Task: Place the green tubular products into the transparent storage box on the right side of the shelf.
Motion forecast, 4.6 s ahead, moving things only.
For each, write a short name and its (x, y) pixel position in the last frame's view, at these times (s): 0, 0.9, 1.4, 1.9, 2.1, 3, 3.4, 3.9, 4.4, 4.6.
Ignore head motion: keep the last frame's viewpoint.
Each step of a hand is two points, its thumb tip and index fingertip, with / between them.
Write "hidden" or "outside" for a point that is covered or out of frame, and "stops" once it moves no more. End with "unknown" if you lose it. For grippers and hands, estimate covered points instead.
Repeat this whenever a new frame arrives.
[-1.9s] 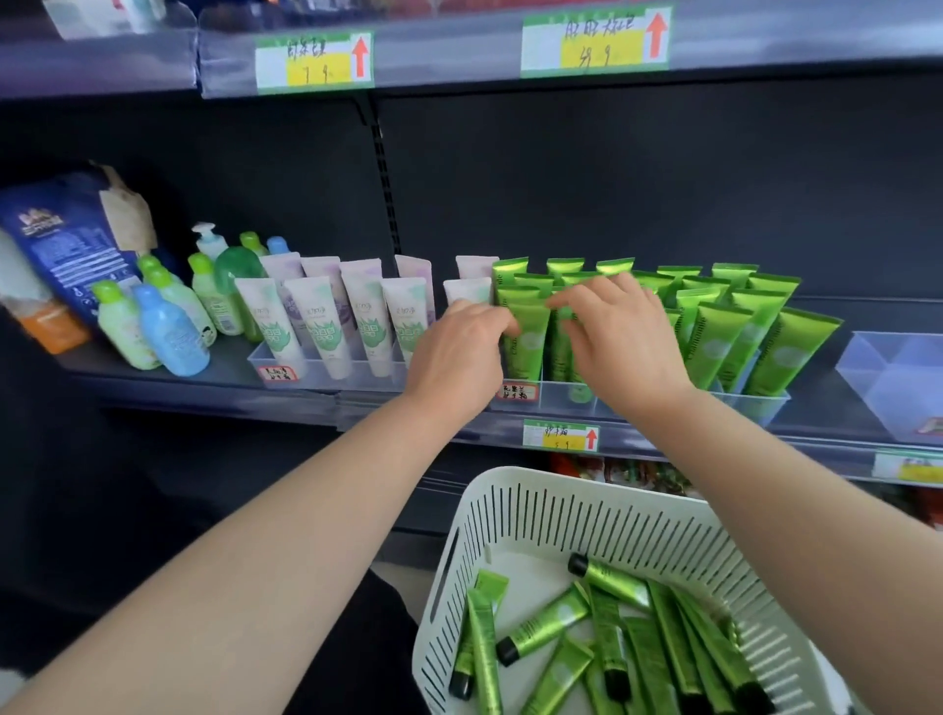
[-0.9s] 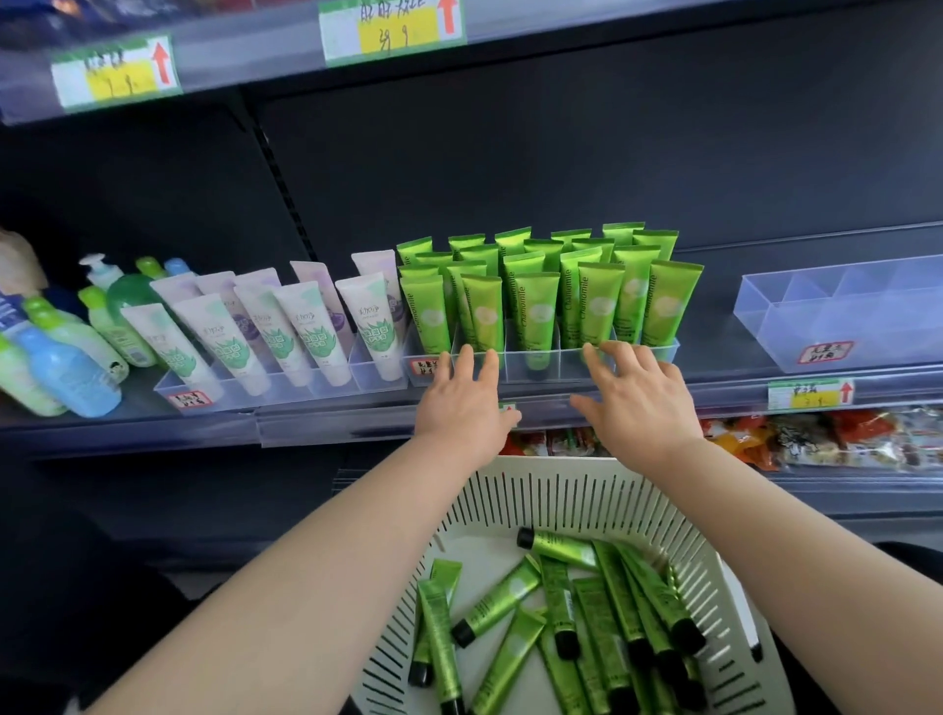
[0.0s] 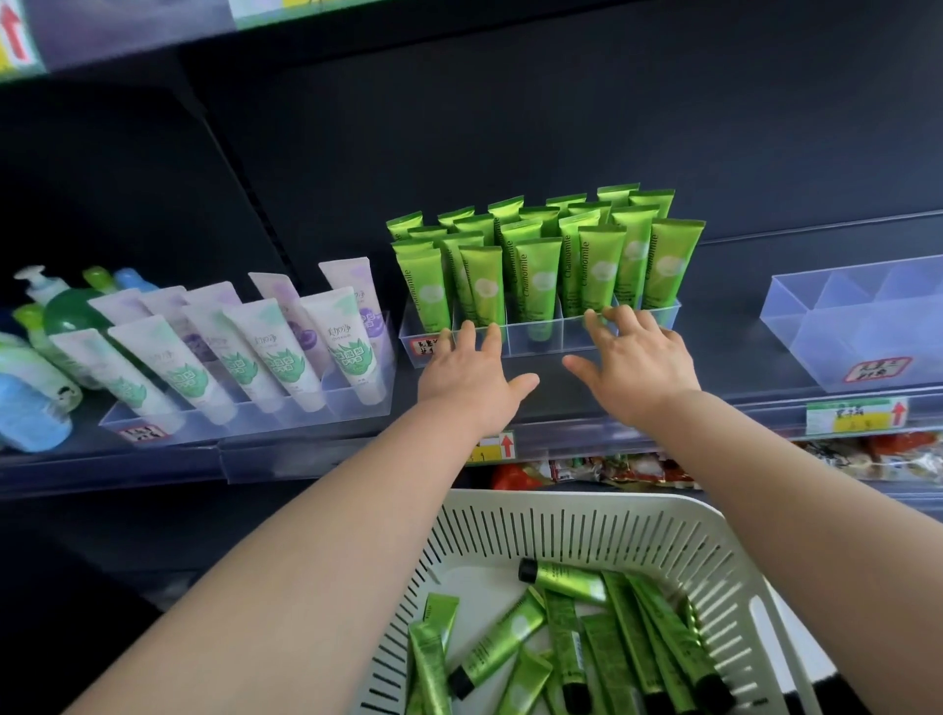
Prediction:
clear box filled with green tubes: (538, 324) (536, 298) stops
clear divided storage box: (869, 324) (869, 324) (869, 324) (802, 334) (707, 349) (545, 360) stops
green tube with black cap: (566, 652) (566, 652) (566, 652) (566, 652) (566, 652) (566, 652) (566, 652) (566, 652) (566, 652) (547, 611)
left hand: (534, 367)/(491, 315) (527, 341)/(492, 297) (612, 377)/(598, 306) (526, 389)/(550, 313) (546, 380)/(543, 313) (443, 434)/(430, 383) (463, 459)/(462, 389) (472, 667)/(483, 632) (484, 663)/(488, 635) (484, 665)/(490, 635)
right hand: (565, 351)/(590, 305) (567, 336)/(591, 282) (733, 342)/(799, 306) (638, 363)/(650, 278) (659, 352)/(649, 291) (536, 411)/(532, 368) (562, 468)/(539, 426) (633, 675)/(605, 659) (547, 671)/(562, 621) (575, 673)/(568, 620)

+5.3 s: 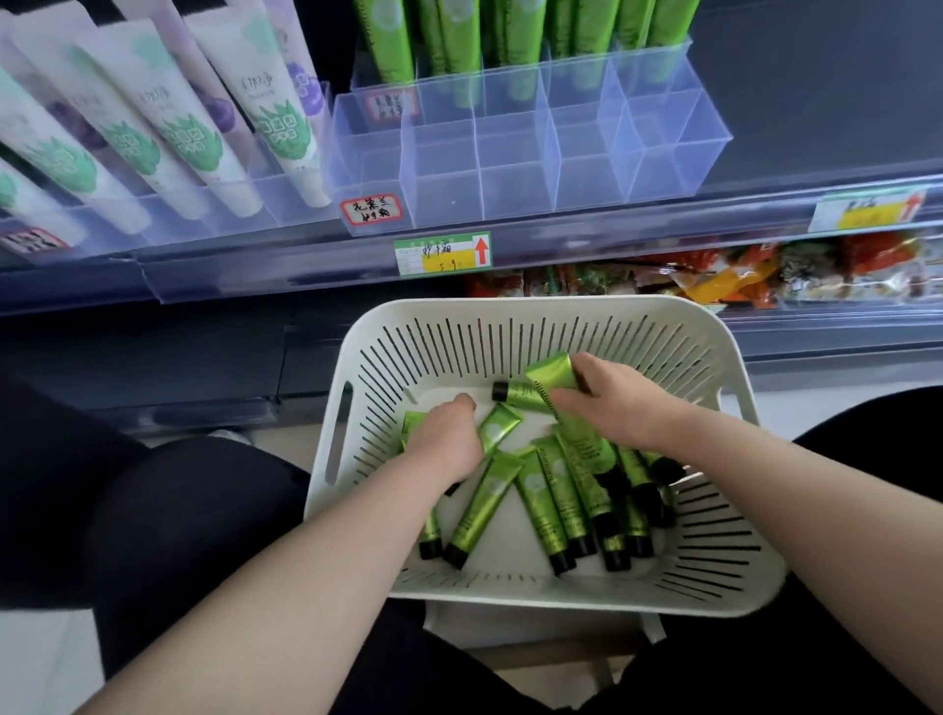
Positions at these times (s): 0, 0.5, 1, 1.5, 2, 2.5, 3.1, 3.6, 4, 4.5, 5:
green tube with black cap: (486, 438) (489, 443) (497, 416) (565, 122) outside (640, 24) (636, 37) stops
green tube with black cap: (578, 417) (576, 429) (585, 406) (718, 140) outside outside (673, 43) stops
green tube with black cap: (586, 479) (586, 479) (586, 479) (586, 479) (586, 479) (586, 479) (586, 479) (586, 479) (586, 479) (586, 479) (548, 467)
left hand: (466, 431)/(470, 406) (474, 468)/(467, 446) (516, 404)/(506, 394) (601, 57)/outside outside outside outside (521, 155)/(548, 149) (466, 428)/(488, 415) (460, 456)/(484, 440) (464, 454)/(482, 443)
right hand: (548, 390)/(566, 392) (550, 395)/(554, 378) (560, 365)/(564, 359) (762, 28)/(763, 16) outside outside outside (657, 237)/(619, 197) (606, 425)/(574, 402) (577, 455)/(560, 407) (551, 467)/(538, 438)

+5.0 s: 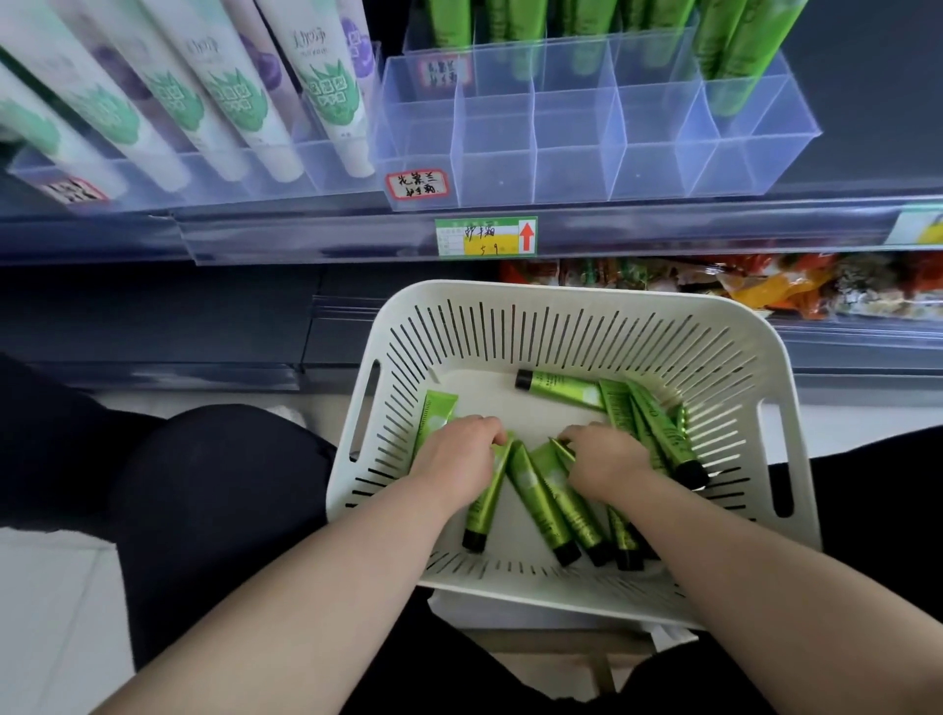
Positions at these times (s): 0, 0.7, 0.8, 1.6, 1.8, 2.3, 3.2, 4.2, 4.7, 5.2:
green tube with black cap: (488, 494) (487, 496) (482, 497) (546, 323) (612, 139) outside (640, 6) stops
green tube with black cap: (572, 464) (577, 446) (576, 450) (682, 327) (793, 167) outside outside (693, 14) stops
left hand: (485, 441)/(504, 433) (473, 453)/(505, 419) (479, 442)/(495, 423) (541, 289)/(563, 263) (593, 71)/(618, 10) outside outside (533, 205)/(576, 200) (472, 449)/(486, 434) (478, 455)/(489, 440)
right hand: (571, 463)/(560, 432) (572, 422)/(558, 396) (559, 416)/(557, 401) (667, 247)/(664, 236) (790, 57)/(772, 55) outside outside (680, 168)/(666, 148) (580, 465)/(558, 448) (565, 490)/(551, 427)

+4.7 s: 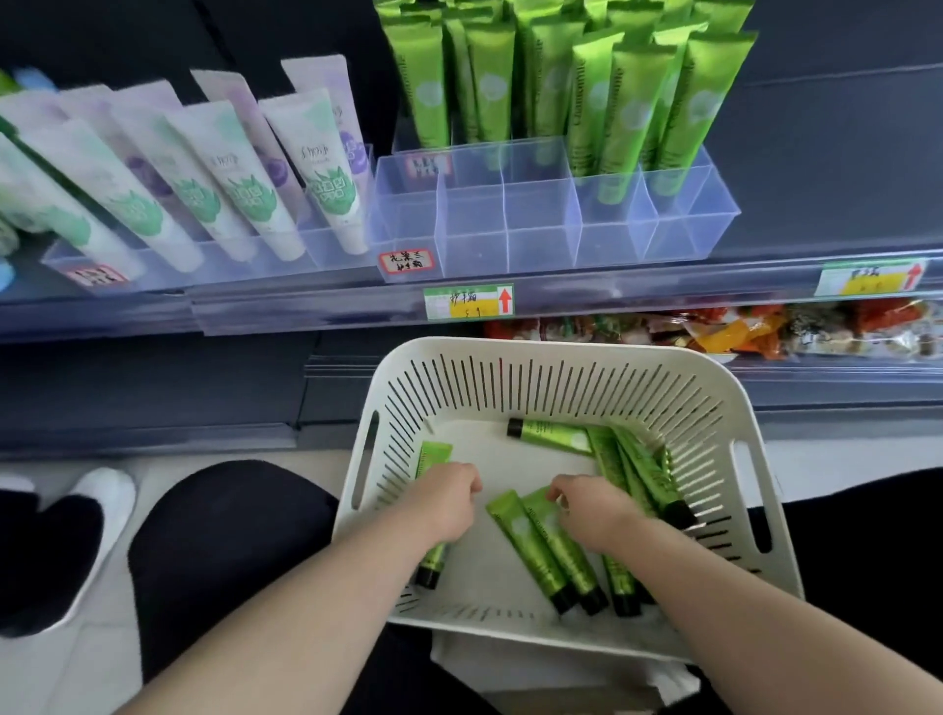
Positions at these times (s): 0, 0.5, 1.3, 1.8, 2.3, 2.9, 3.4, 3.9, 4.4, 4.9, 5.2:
green tube with black cap: (530, 551) (530, 551) (533, 552) (517, 474) (530, 171) (522, 124) (516, 115) (516, 126) stops
green tube with black cap: (564, 551) (564, 551) (564, 523) (573, 463) (636, 174) (643, 120) (559, 61) (543, 139) (551, 114) (553, 138) (553, 138)
green tube with black cap: (653, 476) (653, 476) (653, 476) (653, 476) (653, 476) (653, 476) (653, 476) (653, 476) (653, 476) (613, 495) (589, 506)
green tube with black cap: (637, 484) (637, 484) (637, 484) (637, 484) (637, 484) (637, 484) (637, 484) (637, 484) (637, 484) (604, 513) (581, 533)
left hand: (465, 498)/(479, 484) (472, 505)/(481, 489) (495, 501)/(495, 497) (509, 439)/(521, 430) (501, 77)/(537, 52) (522, 18)/(543, 17) (478, 69)/(515, 38) (444, 143)/(482, 140) (477, 197)/(520, 197) (492, 432)/(515, 432) (475, 475)/(497, 475)
right hand: (570, 509)/(548, 493) (558, 535)/(541, 473) (553, 481)/(539, 468) (567, 422)/(551, 409) (647, 105)/(638, 63) (664, 44)/(652, 6) outside (553, 74)/(538, 36) (577, 112)/(550, 77) (608, 454)/(587, 430) (619, 499)/(631, 445)

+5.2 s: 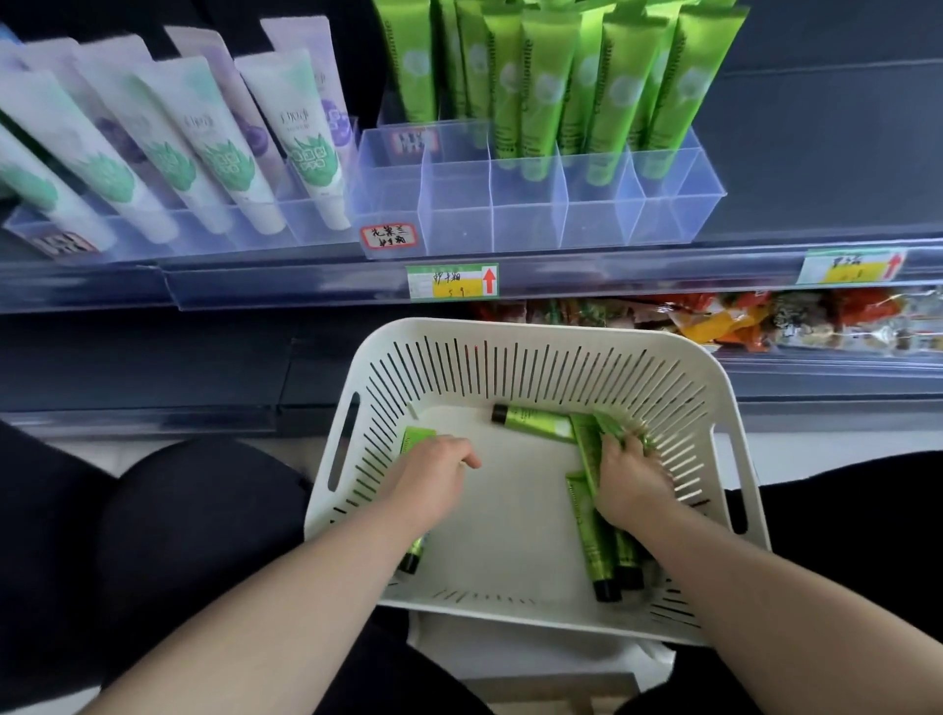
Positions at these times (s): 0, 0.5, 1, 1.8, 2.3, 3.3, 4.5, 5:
green tube with black cap: (570, 491) (529, 510) (517, 491) (598, 475) (610, 466) (551, 376) (501, 46) (465, 111)
green tube with black cap: (562, 521) (519, 554) (529, 531) (529, 531) (562, 516) (474, 368) (438, 93) (426, 90)
green tube with black cap: (589, 454) (493, 491) stops
green tube with black cap: (625, 553) (554, 558) stops
green tube with black cap: (535, 422) (483, 432) stops
left hand: (456, 459)/(478, 459) (456, 468)/(482, 469) (450, 470)/(473, 469) (485, 461)/(499, 459) (554, 521)/(546, 495) (472, 326)/(469, 320) (399, 20)/outside (394, 78)/(412, 49)
right hand: (600, 485)/(614, 432) (533, 497)/(537, 477) (510, 500)/(528, 454) (583, 430)/(566, 425) (600, 418)/(575, 417) (557, 315)/(531, 302) outside (476, 30)/(439, 7)

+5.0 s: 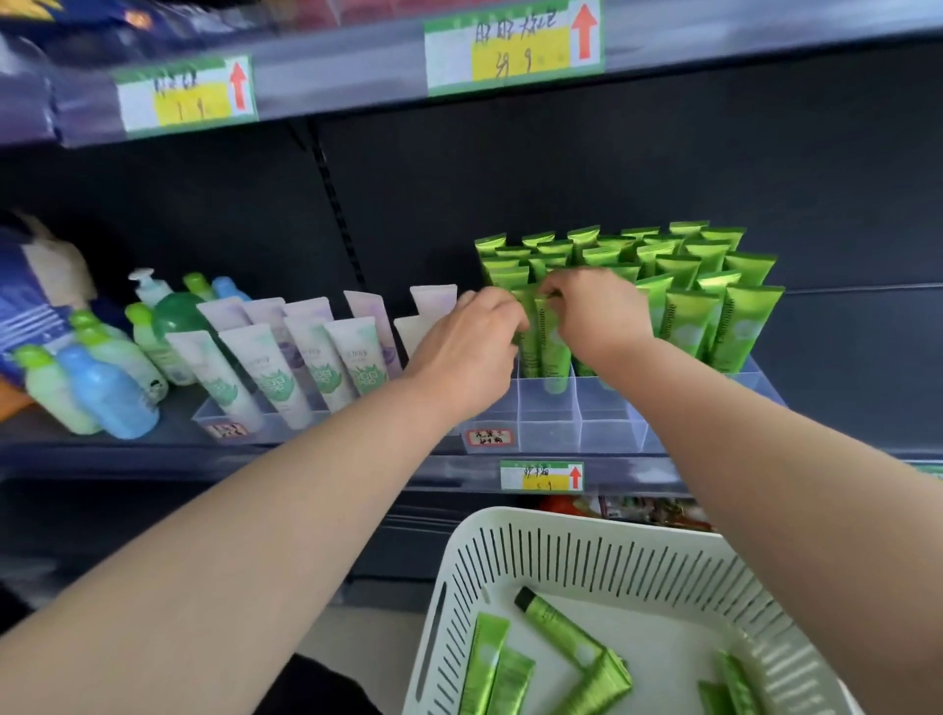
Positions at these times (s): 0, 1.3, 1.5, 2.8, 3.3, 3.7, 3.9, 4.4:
green tube with black cap: (592, 690) (592, 690) (592, 690) (595, 691) (601, 674) (581, 660) (567, 596) (504, 335)
green tube with black cap: outside outside outside (699, 669) (701, 689) (664, 639) (670, 599) (597, 377)
left hand: (509, 335)/(522, 314) (545, 669)/(553, 642) (551, 670)/(559, 638) outside/(571, 659) (594, 690)/(590, 672) (585, 628)/(591, 622) (567, 563)/(576, 549) (495, 289)/(504, 271)
right hand: (566, 296)/(538, 280) outside outside (665, 627)/(668, 606) (677, 629)/(674, 609) (656, 601)/(639, 570) (668, 563)/(656, 534) (603, 321)/(586, 285)

